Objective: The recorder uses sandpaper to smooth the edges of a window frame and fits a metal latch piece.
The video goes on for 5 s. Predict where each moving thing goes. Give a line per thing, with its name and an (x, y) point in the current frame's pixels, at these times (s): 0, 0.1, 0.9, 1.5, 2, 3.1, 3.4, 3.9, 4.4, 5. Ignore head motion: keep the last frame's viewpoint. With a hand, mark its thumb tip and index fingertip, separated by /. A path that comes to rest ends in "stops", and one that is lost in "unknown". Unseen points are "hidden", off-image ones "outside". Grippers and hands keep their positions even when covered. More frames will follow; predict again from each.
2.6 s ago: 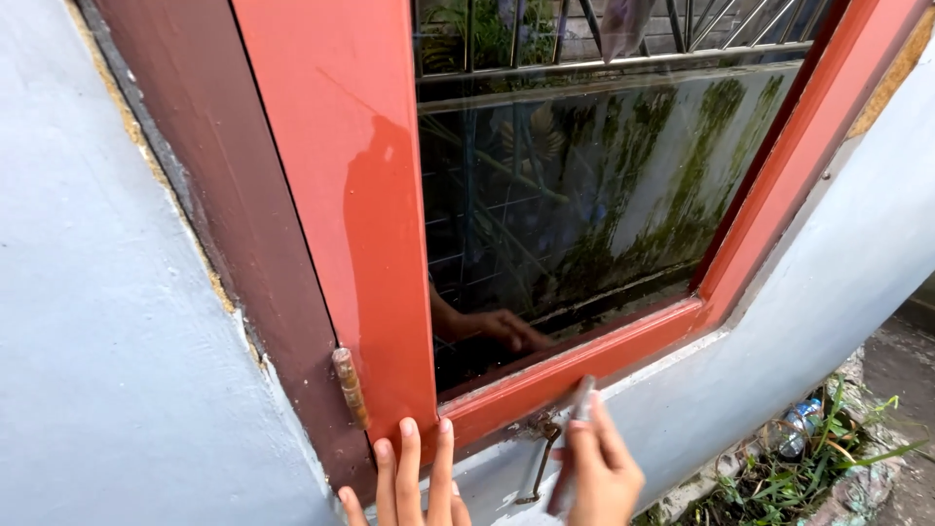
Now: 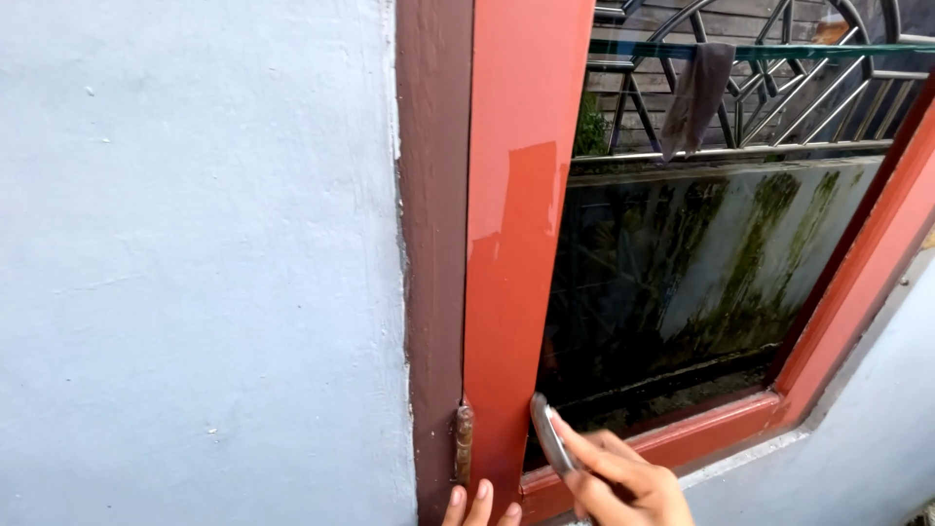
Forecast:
folded gray sandpaper: (555, 446) (594, 430) (553, 519) (836, 378) (886, 226) (774, 428) (904, 296) (771, 436) (877, 265) (896, 314)
right hand: (591, 467)/(571, 413) (625, 458)/(606, 413) outside/(559, 490) (838, 387)/(853, 350) (871, 255)/(889, 213) (778, 448)/(789, 414) (879, 326)/(917, 285) (779, 455)/(786, 420) (869, 283)/(897, 244) (887, 337)/(906, 302)

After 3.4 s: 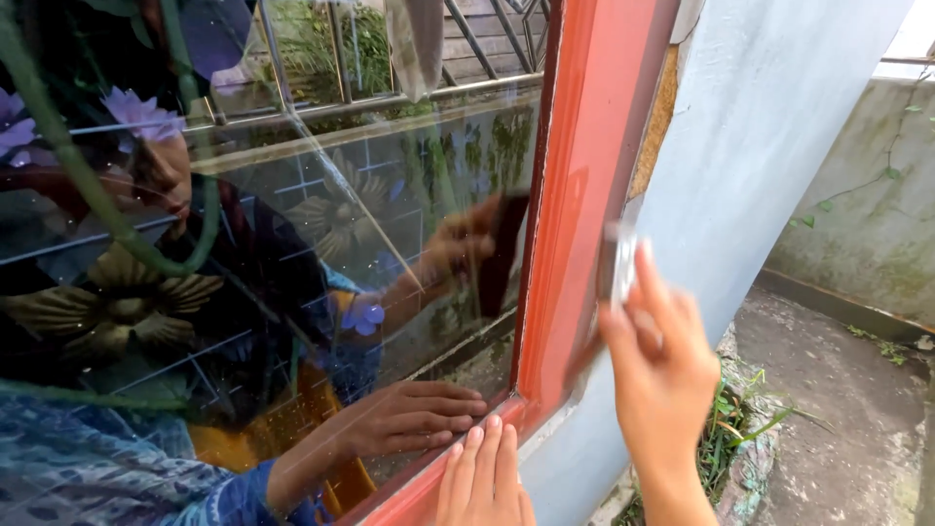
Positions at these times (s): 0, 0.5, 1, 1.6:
folded gray sandpaper: (621, 278) (539, 442) (587, 242) (622, 294)
right hand: (601, 320)/(632, 261) (549, 460)/(550, 420) (584, 265)/(603, 210) (617, 323)/(630, 276)

